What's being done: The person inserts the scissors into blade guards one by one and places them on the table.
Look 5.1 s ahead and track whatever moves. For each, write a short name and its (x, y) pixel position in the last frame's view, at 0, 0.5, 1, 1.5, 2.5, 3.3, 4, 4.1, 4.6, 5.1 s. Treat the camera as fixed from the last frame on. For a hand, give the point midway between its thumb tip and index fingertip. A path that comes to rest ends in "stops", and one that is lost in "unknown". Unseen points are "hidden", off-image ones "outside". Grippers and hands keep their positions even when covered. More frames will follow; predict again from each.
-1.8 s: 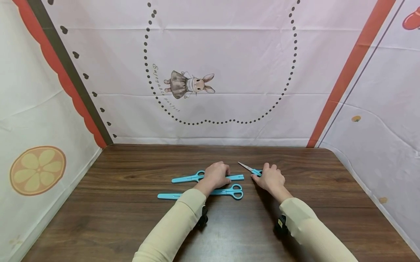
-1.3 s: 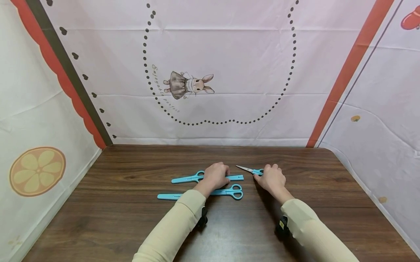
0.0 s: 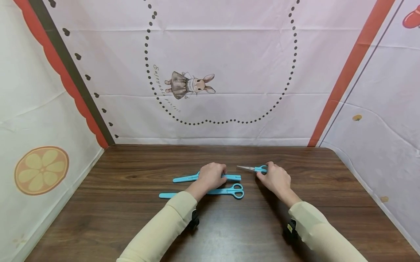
blue-handled scissors: (255, 169) (253, 171) (250, 171) (248, 172) (242, 176) (237, 180) (234, 181) (233, 181) (230, 182) (227, 183)
blue blade guard: (230, 177) (227, 178) (222, 174) (215, 175) (207, 177) (204, 180) (205, 181) stops
left hand: (223, 178) (221, 179) (215, 175) (208, 176) (200, 179) (196, 182) (197, 184) stops
right hand: (262, 169) (258, 170) (256, 170) (253, 172) (247, 177) (242, 179) (239, 180) (238, 181) (235, 180) (232, 181)

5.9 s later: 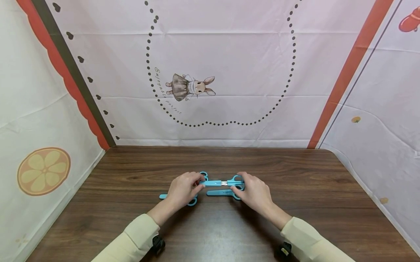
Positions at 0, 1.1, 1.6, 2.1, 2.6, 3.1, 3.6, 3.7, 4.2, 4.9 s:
blue blade guard: (209, 183) (211, 184) (212, 182) (213, 181) (214, 181) (216, 181) stops
left hand: (202, 185) (206, 185) (207, 184) (208, 182) (209, 182) stops

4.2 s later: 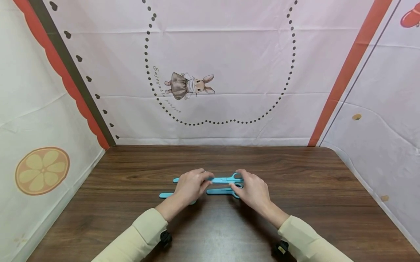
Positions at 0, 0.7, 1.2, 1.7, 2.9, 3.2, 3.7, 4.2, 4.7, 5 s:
blue-handled scissors: (228, 180) (229, 178) (231, 176) (233, 174) (238, 171) (239, 171) (240, 172) stops
blue blade guard: (216, 180) (217, 178) (219, 176) (221, 174) (226, 172) (228, 172) (228, 173) stops
left hand: (211, 181) (210, 179) (213, 176) (214, 176) (220, 173) (221, 173) (223, 174) (223, 176) stops
right hand: (230, 179) (232, 179) (235, 176) (236, 174) (242, 170) (243, 171) (245, 170) stops

